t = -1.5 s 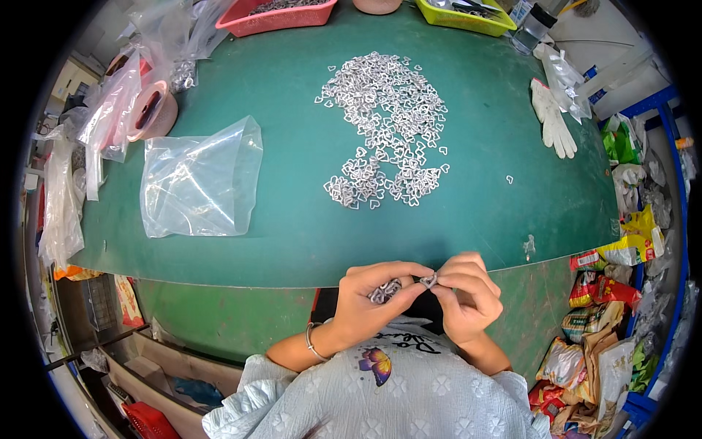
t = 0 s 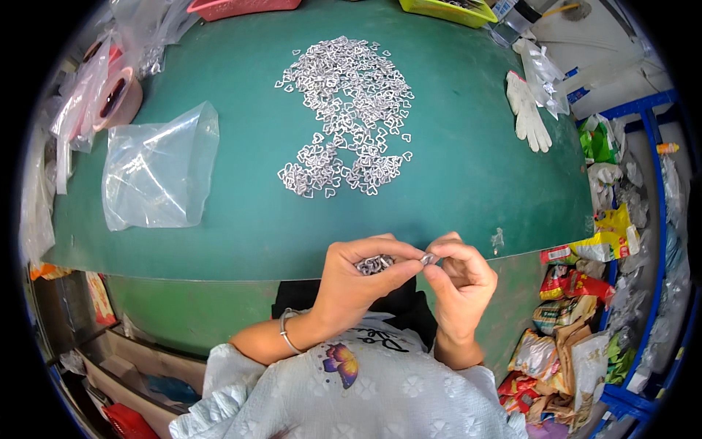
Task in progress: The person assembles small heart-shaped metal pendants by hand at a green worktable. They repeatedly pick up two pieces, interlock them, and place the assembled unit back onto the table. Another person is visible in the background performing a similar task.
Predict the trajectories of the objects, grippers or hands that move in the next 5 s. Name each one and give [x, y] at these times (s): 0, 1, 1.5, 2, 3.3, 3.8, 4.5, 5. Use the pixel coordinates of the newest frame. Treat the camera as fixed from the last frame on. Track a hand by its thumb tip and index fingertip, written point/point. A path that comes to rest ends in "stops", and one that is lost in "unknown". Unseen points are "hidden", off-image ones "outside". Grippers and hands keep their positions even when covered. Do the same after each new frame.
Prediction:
bunch of metal heart pendants: [374, 264] [379, 274] [378, 276] hidden [372, 258] [349, 254] [351, 232] [354, 241]
silver heart pendant: [429, 259] [429, 283] [430, 284] [431, 285] [420, 254] [448, 219] [476, 182] [476, 182]
silver heart pendant: [407, 156] [407, 156] [407, 156] [407, 156] [407, 156] [407, 156] [396, 217] [398, 236]
left hand: [411, 266]/[418, 257] [415, 275]/[426, 281] [414, 276]/[424, 283] unknown
right hand: [418, 269]/[432, 248] [415, 290]/[441, 283] [416, 293]/[438, 281] [420, 294]/[438, 281] [429, 248]/[430, 246] [451, 170]/[455, 160] [401, 223]/[408, 211] [398, 247]/[405, 228]

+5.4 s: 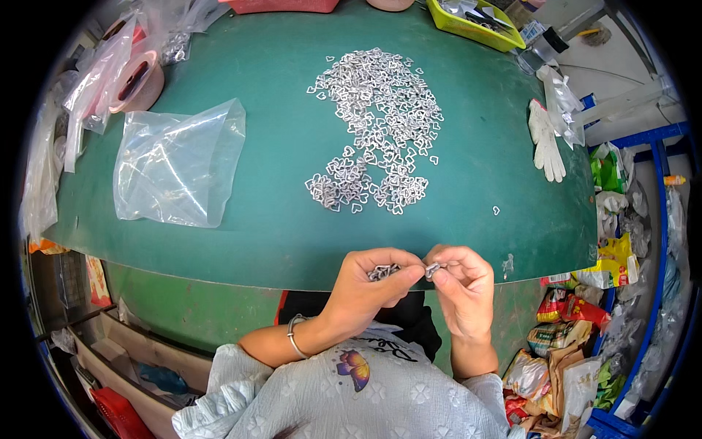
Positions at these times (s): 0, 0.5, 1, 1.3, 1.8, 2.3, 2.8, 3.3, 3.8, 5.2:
bunch of metal heart pendants: [383, 272] [378, 275] [381, 282] [379, 287] [379, 280] [376, 281] [367, 270] [379, 265] [405, 256] [400, 274]
silver heart pendant: [496, 210] [496, 210] [496, 210] [496, 210] [496, 210] [496, 210] [496, 210] [492, 212] [450, 250] [445, 276]
silver heart pendant: [432, 269] [429, 270] [425, 278] [425, 282] [426, 279] hidden hidden hidden hidden hidden
left hand: [415, 269]/[423, 268] [415, 277]/[424, 266] [417, 287]/[427, 267] [418, 290]/[427, 267] [415, 282]/[415, 277] [383, 261]/[387, 275] [373, 237]/[379, 260] [395, 246]/[404, 249] [433, 252]/[441, 249] [432, 276]/[446, 266]
right hand: [432, 276]/[435, 258] [429, 276]/[440, 268] [423, 286]/[435, 274] [422, 288]/[433, 276] [417, 283]/[428, 276] [442, 214]/[445, 198] [419, 217]/[423, 205] [488, 222]/[495, 215] [439, 261]/[455, 243] [439, 282]/[450, 281]

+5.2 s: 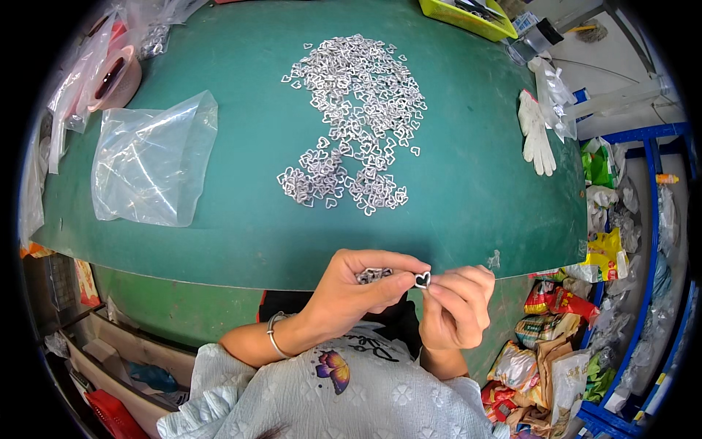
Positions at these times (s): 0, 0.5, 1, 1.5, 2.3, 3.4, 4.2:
bunch of metal heart pendants: [374, 275] [373, 271] [355, 256] [355, 275] [353, 249] [364, 275] [366, 287]
silver heart pendant: [422, 280] [420, 276] [439, 227] [443, 225] [449, 222] stops
silver heart pendant: hidden hidden hidden [402, 198] [393, 252] [414, 271] [411, 283]
left hand: [408, 278]/[425, 267] [406, 271]/[409, 276] [380, 242]/[390, 256] [375, 255]/[388, 258] [384, 247]/[390, 249] [402, 274]/[408, 266] [401, 286]/[413, 270]
right hand: [417, 284]/[429, 283] [421, 279]/[430, 277] [445, 230]/[448, 230] [403, 208]/[408, 190] [395, 261]/[393, 240] [426, 272]/[419, 275] [411, 288]/[426, 287]

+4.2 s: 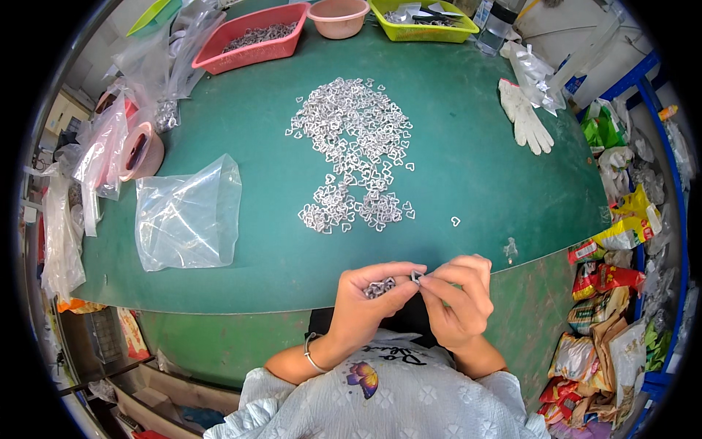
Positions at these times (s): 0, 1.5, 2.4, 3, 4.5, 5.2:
bunch of metal heart pendants: [380, 288] [365, 266] [366, 291] [379, 315] [393, 311] [404, 287]
silver heart pendant: [410, 214] [405, 243] [404, 279] [418, 310] [431, 304] [436, 278]
left hand: [409, 281]/[419, 266] [387, 258]/[394, 256] [394, 282]/[403, 289] [410, 312]/[415, 312] [420, 299]/[433, 302] [424, 274]/[438, 279]
right hand: [419, 281]/[427, 276] [414, 247]/[414, 238] [406, 285]/[407, 272] [423, 307]/[422, 303] [433, 307]/[437, 303] [433, 288]/[439, 282]

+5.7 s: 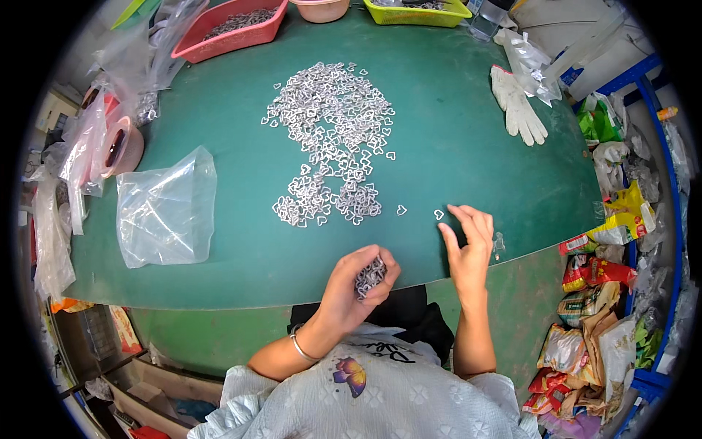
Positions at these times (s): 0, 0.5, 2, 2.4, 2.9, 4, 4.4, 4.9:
bunch of metal heart pendants: [370, 277] [368, 274] [331, 198] [306, 179] [284, 170] [265, 201] [262, 207] [262, 208]
silver heart pendant: [439, 214] [442, 208] [412, 191] [368, 166] [342, 151] outside stops
left hand: [372, 248]/[391, 262] [386, 241]/[402, 239] [379, 188]/[403, 184] [347, 159]/[365, 160] [315, 144]/[338, 146] [266, 177]/[278, 175] [261, 181]/[273, 180] [263, 182]/[276, 182]
right hand: [445, 225]/[454, 209] [443, 214]/[447, 205] [405, 212]/[410, 173] [378, 174]/[376, 168] [352, 149]/[347, 156] outside outside outside

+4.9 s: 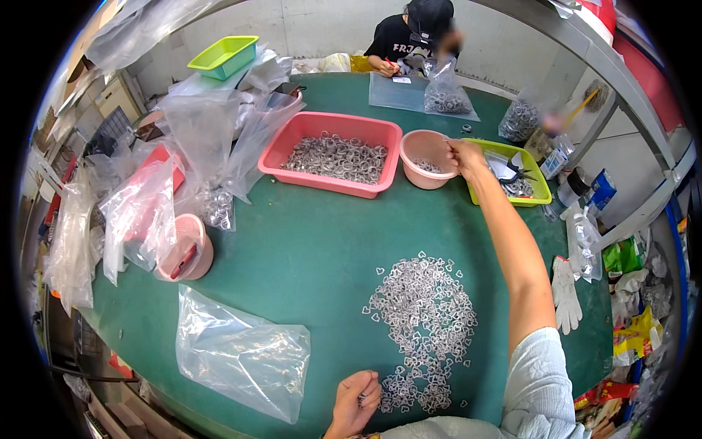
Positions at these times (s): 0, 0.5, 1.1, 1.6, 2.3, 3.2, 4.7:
bunch of metal heart pendants: [361, 397] [361, 399] hidden hidden [365, 399] [365, 398] [386, 395]
silver heart pendant: [445, 140] [442, 164] [436, 237] [430, 241] [421, 233] [437, 118] hidden
right hand: [447, 140]/[446, 144] [449, 167]/[448, 172] [440, 235]/[442, 236] [435, 239]/[437, 241] [426, 231]/[428, 232] [437, 114]/[437, 118] [463, 287]/[464, 282]

